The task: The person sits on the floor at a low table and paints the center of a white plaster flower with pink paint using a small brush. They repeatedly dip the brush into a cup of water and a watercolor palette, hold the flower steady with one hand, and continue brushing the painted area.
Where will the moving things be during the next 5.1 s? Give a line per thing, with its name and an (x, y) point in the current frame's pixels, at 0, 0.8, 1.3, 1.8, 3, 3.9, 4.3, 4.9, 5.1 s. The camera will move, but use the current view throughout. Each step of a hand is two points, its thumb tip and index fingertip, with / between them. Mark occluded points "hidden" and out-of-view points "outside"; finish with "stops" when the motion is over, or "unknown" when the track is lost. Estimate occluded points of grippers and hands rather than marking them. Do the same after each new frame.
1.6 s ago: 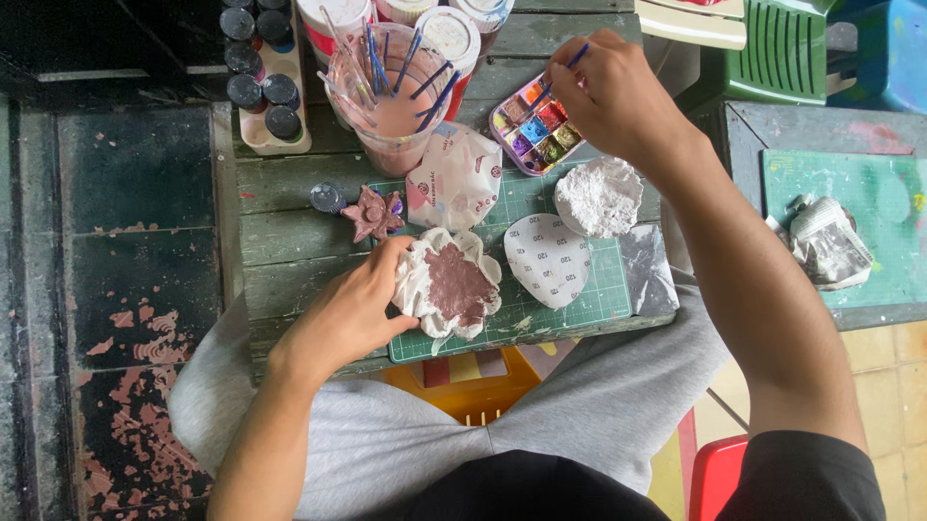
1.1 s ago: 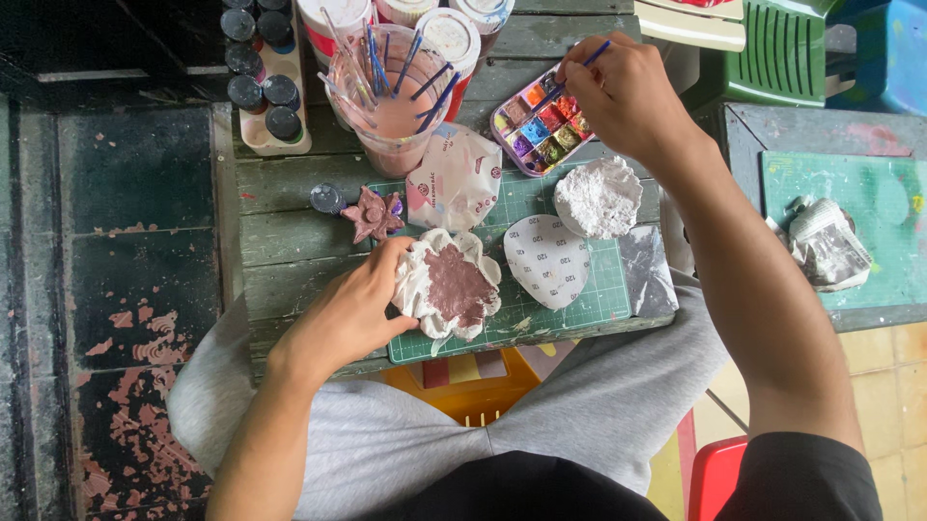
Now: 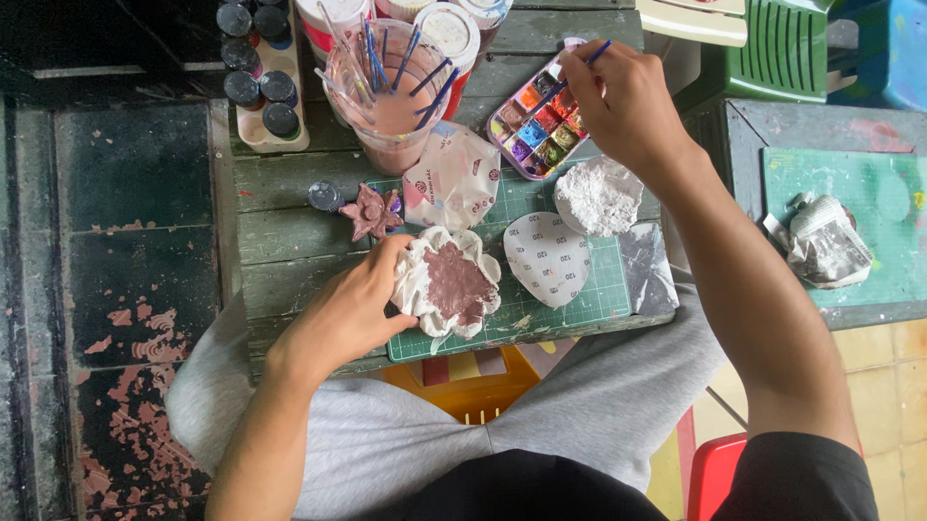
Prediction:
small blue paintbrush: (568, 80) (559, 85) (567, 80) (574, 263) (519, 269) (526, 278) (516, 268) (510, 281) (520, 273)
right hand: (567, 62)/(568, 70) (564, 63)/(563, 66) (574, 57)/(574, 65) (597, 243)/(584, 246) (524, 270)/(521, 255) (526, 284)/(527, 268) (516, 285)/(513, 269) (510, 297)/(515, 279) (512, 285)/(522, 271)

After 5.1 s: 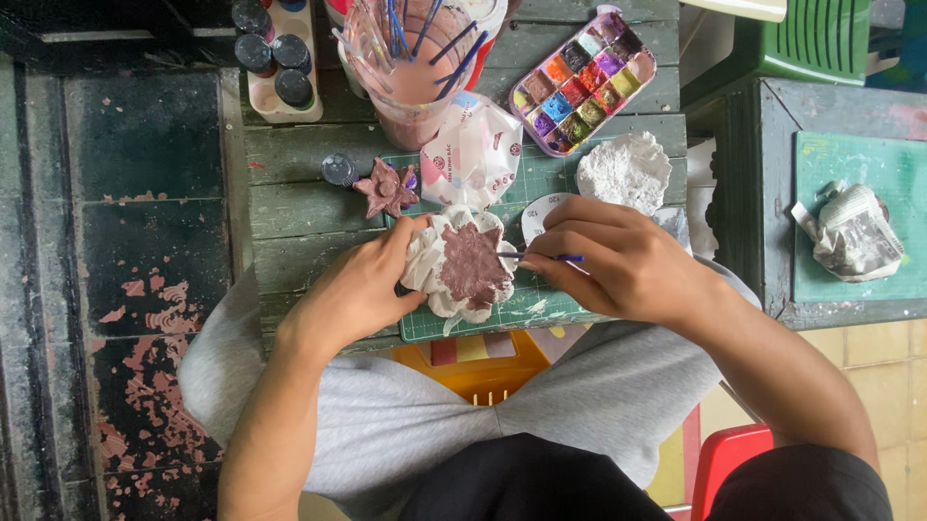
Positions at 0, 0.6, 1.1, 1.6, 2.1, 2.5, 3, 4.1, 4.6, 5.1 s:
small blue paintbrush: (539, 256) (548, 234) (546, 223) (521, 228) (539, 197) (541, 195) (565, 190) (557, 229) stops
left hand: (425, 295)/(424, 220) (423, 295)/(424, 220) (424, 296)/(424, 220) (425, 298)/(423, 225) (425, 295)/(425, 222) (427, 296)/(426, 222) (425, 293)/(425, 220) (409, 283)/(427, 207) stops
right hand: (530, 268)/(542, 254) (537, 240)/(550, 229) (529, 237)/(544, 230) (517, 225)/(529, 223) (542, 182)/(548, 187) (550, 178)/(556, 183) (569, 181)/(569, 180) (561, 238)/(564, 224) (564, 233)/(564, 222) (571, 231)/(577, 221)

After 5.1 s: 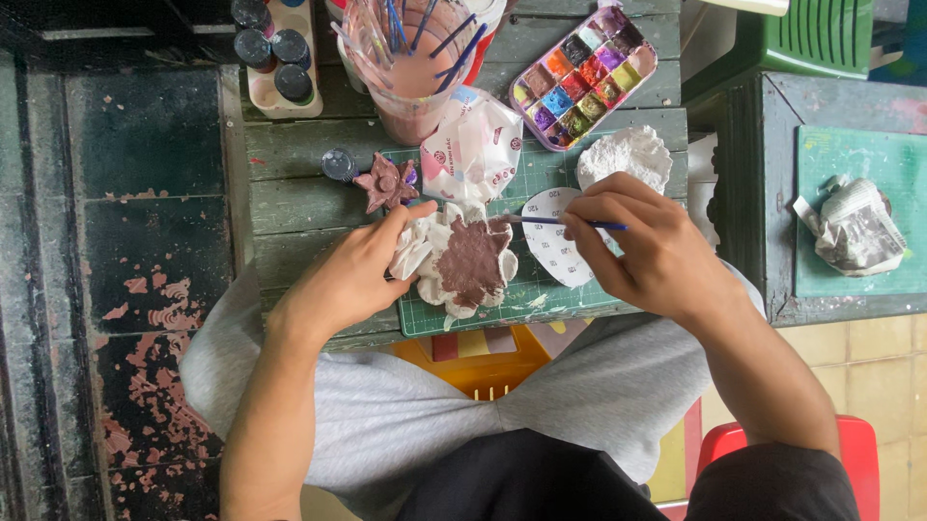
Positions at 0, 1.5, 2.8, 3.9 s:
small blue paintbrush: (561, 221) (533, 340) (607, 94) (558, 71)
left hand: (409, 280)/(428, 201) (436, 314)/(428, 208) stops
right hand: (572, 225)/(577, 215) (557, 359)/(532, 319) (607, 93)/(610, 94) (548, 63)/(573, 83)

